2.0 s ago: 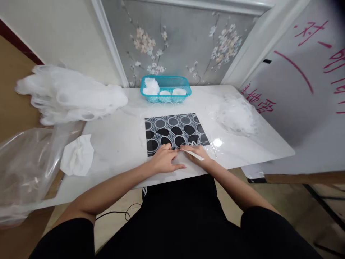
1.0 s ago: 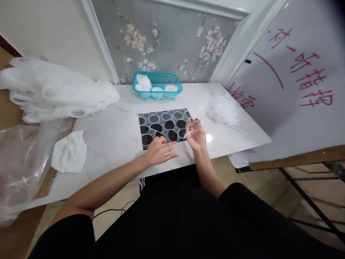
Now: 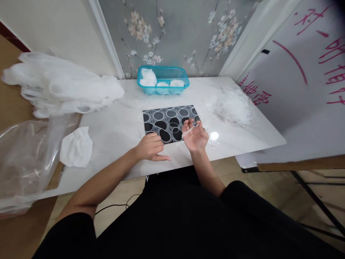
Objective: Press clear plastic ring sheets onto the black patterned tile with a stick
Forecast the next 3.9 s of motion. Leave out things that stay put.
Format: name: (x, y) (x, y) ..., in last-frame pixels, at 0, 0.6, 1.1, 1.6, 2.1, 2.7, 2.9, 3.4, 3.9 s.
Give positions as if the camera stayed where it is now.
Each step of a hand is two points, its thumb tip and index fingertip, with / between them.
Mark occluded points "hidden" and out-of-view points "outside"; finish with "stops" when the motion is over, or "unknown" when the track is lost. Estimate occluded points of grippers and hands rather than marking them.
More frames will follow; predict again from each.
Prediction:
white stick-shaped craft knife: (197, 125) (202, 125) (192, 121) (182, 129) (181, 132) (186, 126) (198, 101) (185, 137) (206, 93)
bunch of translucent white rings: (188, 132) (187, 132) (178, 129) hidden hidden hidden hidden hidden hidden
left hand: (171, 160)/(157, 152) (176, 131)/(174, 131) (167, 135)/(168, 134) (163, 155)/(159, 154) (165, 155)/(161, 151) (168, 158)/(162, 152) stops
right hand: (200, 122)/(198, 123) (189, 117)/(189, 118) (186, 116)/(183, 118) (166, 136)/(167, 139) (165, 138)/(165, 142) (174, 123)/(173, 122) (182, 101)/(180, 105) (166, 145)/(164, 146) (189, 90)/(187, 92)

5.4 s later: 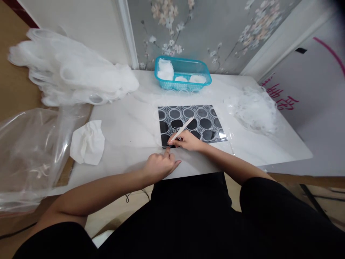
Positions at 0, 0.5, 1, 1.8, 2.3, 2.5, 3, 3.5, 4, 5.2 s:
white stick-shaped craft knife: (182, 129) (183, 138) (233, 86) (261, 50) (268, 54) (241, 68) hidden hidden hidden hidden
bunch of translucent white rings: hidden hidden (216, 99) (231, 75) (222, 78) (206, 85) (206, 80) (205, 74) (213, 78) (223, 72)
left hand: (180, 162)/(168, 159) (179, 159)/(169, 151) (181, 127)/(181, 122) (218, 77)/(215, 81) (215, 87)/(206, 90) (199, 89)/(197, 93) (165, 73)/(162, 78) (204, 71)/(199, 76) (217, 82)/(211, 86) (233, 49)/(225, 75)
right hand: (169, 143)/(168, 144) (172, 129)/(171, 126) (221, 77)/(216, 85) (244, 51)/(234, 55) (246, 52)/(237, 56) (222, 61)/(214, 66) (195, 89)/(190, 90) (213, 71)/(200, 77) (219, 68)/(209, 79) (219, 84)/(207, 79)

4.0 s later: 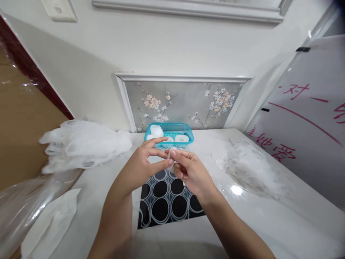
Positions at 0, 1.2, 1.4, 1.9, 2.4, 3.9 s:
bunch of translucent white rings: (171, 158) (174, 156) (174, 151) (175, 154) (173, 149) (192, 160)
left hand: (174, 161)/(173, 162) (175, 143)/(177, 157) (179, 149)/(180, 160) (182, 155)/(182, 160) (175, 150)/(174, 159) (186, 179)/(187, 182)
right hand: (172, 151)/(168, 157) (171, 166)/(165, 159) (172, 163)/(164, 163) (169, 173)/(170, 172) (176, 164)/(166, 146) (189, 151)/(183, 141)

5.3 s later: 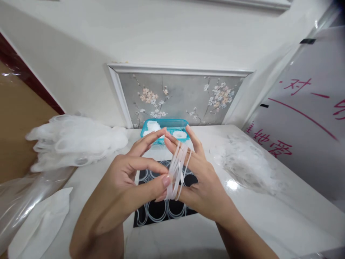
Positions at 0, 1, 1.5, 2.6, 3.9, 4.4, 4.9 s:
bunch of translucent white rings: (177, 170) (177, 172) (178, 173) (192, 171) (175, 171) (172, 163) (166, 153)
left hand: (174, 176)/(175, 183) (169, 174)/(172, 189) (168, 174)/(168, 186) (192, 187)/(188, 197) (173, 182)/(172, 187) (176, 181)/(172, 173) (155, 152)/(157, 153)
right hand: (158, 189)/(162, 138) (159, 190)/(163, 138) (158, 191)/(162, 138) (186, 152)/(170, 142) (156, 189)/(159, 143) (162, 175)/(162, 138) (171, 142)/(162, 144)

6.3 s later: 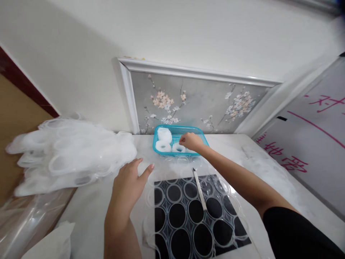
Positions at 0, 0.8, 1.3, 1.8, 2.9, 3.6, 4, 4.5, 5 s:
white stick-shaped craft knife: (199, 189) (199, 189) (199, 189) (199, 189) (232, 209) (259, 222) (261, 218) (268, 223) (274, 226)
clear plastic ring sheet: (190, 210) (190, 210) (190, 210) (190, 210) (194, 205) (197, 204) (196, 205) (195, 207) (199, 216)
left hand: (151, 164)/(143, 159) (177, 147)/(173, 142) (175, 145)/(173, 140) (177, 145)/(174, 141) outside/(161, 249) outside outside outside outside

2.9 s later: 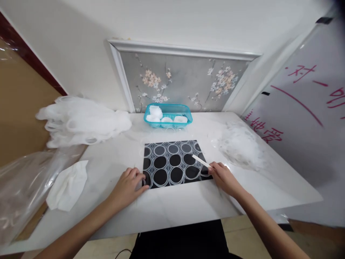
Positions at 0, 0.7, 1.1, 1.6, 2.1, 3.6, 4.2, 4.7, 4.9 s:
white stick-shaped craft knife: (203, 163) (222, 169) (223, 166) (228, 169) (232, 170) (224, 161) (217, 163) (209, 168) (191, 166)
left hand: (147, 186)/(145, 181) (135, 189)/(134, 193) (133, 191)/(130, 198) (130, 195)/(128, 203) (126, 198)/(124, 208) (133, 184)/(128, 188) (138, 181)/(135, 185) (146, 184)/(144, 172) (158, 192)/(156, 175)
right hand: (210, 168)/(209, 172) (226, 178)/(225, 176) (227, 178)/(226, 178) (229, 182)/(229, 180) (232, 183)/(233, 182) (228, 171)/(228, 171) (223, 170)/(219, 169) (208, 171)/(207, 173) (192, 164)/(189, 172)

